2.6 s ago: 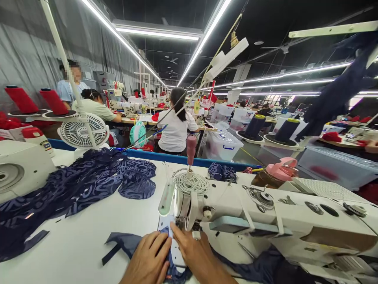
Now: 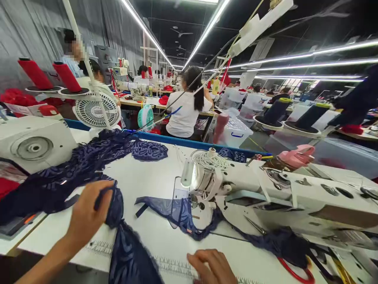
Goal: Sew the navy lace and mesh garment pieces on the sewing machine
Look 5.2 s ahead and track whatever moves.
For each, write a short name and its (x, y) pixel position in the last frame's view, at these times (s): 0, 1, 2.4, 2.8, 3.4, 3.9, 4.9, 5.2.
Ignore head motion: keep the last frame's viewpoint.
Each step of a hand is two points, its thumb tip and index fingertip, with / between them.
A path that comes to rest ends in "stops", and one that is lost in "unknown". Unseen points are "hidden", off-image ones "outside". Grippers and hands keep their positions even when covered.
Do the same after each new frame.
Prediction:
navy mesh band piece: (189, 221) (189, 221) (189, 225) (191, 223) (191, 227) (189, 221) (198, 229) (204, 229)
navy lace cups piece: (123, 233) (132, 221) (145, 229) (146, 229) (146, 231) (144, 217) (151, 216) (151, 218)
left hand: (110, 194)/(114, 186) (161, 248)/(163, 217) (178, 224)/(182, 223) (183, 211)/(183, 214) (182, 209)/(180, 213) (186, 223)/(191, 211) (185, 221)/(195, 207) (186, 217)/(195, 204)

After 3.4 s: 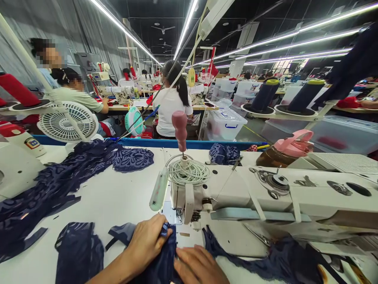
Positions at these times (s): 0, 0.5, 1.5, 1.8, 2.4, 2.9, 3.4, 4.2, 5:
navy mesh band piece: (175, 251) (171, 245) (181, 255) (186, 256) (190, 262) (185, 259) (178, 257) (179, 239) (180, 236)
navy lace cups piece: (121, 264) (118, 247) (126, 245) (126, 247) (125, 251) (124, 249) (126, 245) (131, 243) (131, 240)
left hand: (167, 226)/(165, 230) (170, 245)/(175, 229) (171, 241)/(181, 222) (171, 236)/(181, 219) (170, 242)/(180, 224) (168, 246)/(175, 235) (164, 237)/(172, 232) (175, 238)/(179, 236) (173, 232)/(180, 231)

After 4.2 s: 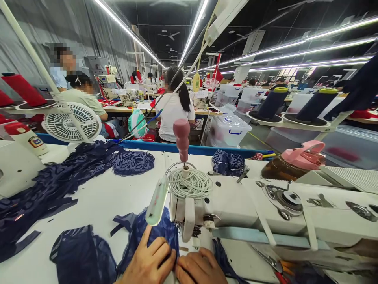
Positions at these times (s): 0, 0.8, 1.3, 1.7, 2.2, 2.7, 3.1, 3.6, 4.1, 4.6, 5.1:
navy mesh band piece: (176, 256) (177, 253) (188, 255) (184, 259) (175, 257) (176, 249) (174, 253) (175, 243) (176, 250) (175, 249) (174, 254)
navy lace cups piece: (124, 256) (125, 253) (127, 242) (126, 240) (127, 244) (131, 244) (132, 240) (136, 238) (133, 237) (137, 238) (139, 238)
left hand: (171, 254)/(176, 251) (170, 247)/(178, 246) (153, 246)/(170, 237) (149, 241)/(162, 242) (161, 245)/(172, 249) (169, 252)/(175, 247) (164, 240)/(173, 243) (172, 253)/(176, 244) (150, 247)/(158, 243) (166, 252)/(172, 250) (165, 255)/(175, 248)
right hand: (178, 272)/(176, 268) (183, 283)/(178, 258) (204, 273)/(202, 246) unknown

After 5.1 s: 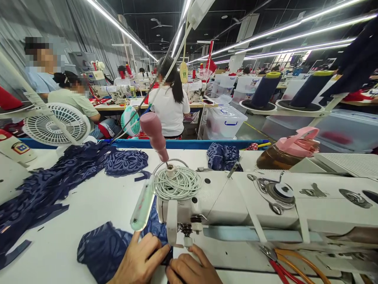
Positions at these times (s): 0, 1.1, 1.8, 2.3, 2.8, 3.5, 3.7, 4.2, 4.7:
navy mesh band piece: (168, 254) (166, 264) (168, 258) (168, 247) (165, 248) (165, 239) (112, 259) (105, 266) (103, 261)
navy lace cups piece: (131, 241) (117, 239) (124, 240) (125, 238) (133, 216) (136, 227) (133, 220) (133, 222) (130, 220)
right hand: (177, 267)/(169, 270) (173, 254)/(167, 248) (173, 256)/(170, 253) (177, 263)/(172, 244) (174, 262)/(167, 253) (174, 256)/(171, 259) (174, 251)/(170, 250) (173, 257)/(170, 256) (176, 257)/(170, 249)

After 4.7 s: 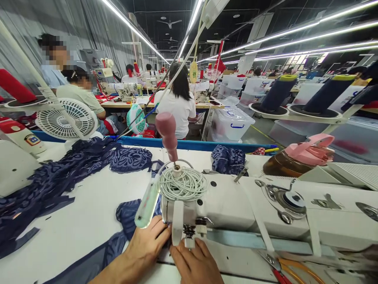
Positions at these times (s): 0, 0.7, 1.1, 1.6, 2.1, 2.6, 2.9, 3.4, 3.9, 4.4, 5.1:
navy mesh band piece: (106, 254) (99, 265) (95, 267) (99, 261) (92, 253) (94, 248) (94, 248) (88, 246) (94, 268) (96, 263) (98, 257)
navy lace cups piece: (133, 216) (133, 218) (134, 218) (145, 209) (150, 219) (143, 233) (139, 248) (151, 221) (130, 220) (127, 218) (127, 215)
left hand: (166, 233)/(178, 229) (162, 230)/(161, 229) (159, 233)/(165, 229) (141, 229)/(153, 225) (161, 229)/(165, 233) (161, 245)/(161, 243) (166, 253)/(165, 238) (148, 235)/(154, 231) (165, 241)/(171, 228) (163, 231)/(168, 234) (162, 232)/(171, 236)
right hand: (176, 257)/(171, 248) (178, 228)/(173, 226) (182, 231)/(175, 230) (186, 235)/(180, 239) (183, 234)/(178, 234) (182, 234)/(176, 235) (182, 233)/(179, 238) (182, 231)/(177, 234) (180, 231)/(174, 230) (184, 242)/(179, 241) (177, 251)/(171, 236)

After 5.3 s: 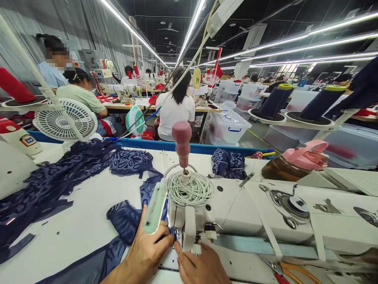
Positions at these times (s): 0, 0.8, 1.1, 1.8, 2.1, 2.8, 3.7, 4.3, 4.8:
navy mesh band piece: (100, 262) (97, 265) (93, 267) (87, 273) (83, 273) (82, 275) (79, 275) (81, 278) (87, 271)
left hand: (164, 238)/(175, 244) (166, 236)/(174, 243) (166, 233)/(173, 238) (167, 228)/(171, 236) (168, 229)/(172, 235) (168, 230)/(170, 235) (169, 233)/(169, 237) (165, 240)/(173, 240) (162, 241)/(173, 241)
right hand: (181, 255)/(173, 241) (178, 253)/(171, 240) (181, 252)/(172, 234) (182, 251)/(171, 238) (183, 251)/(172, 240) (186, 250)/(175, 240) (185, 250)/(174, 241) (187, 246)/(175, 236) (187, 248)/(175, 234)

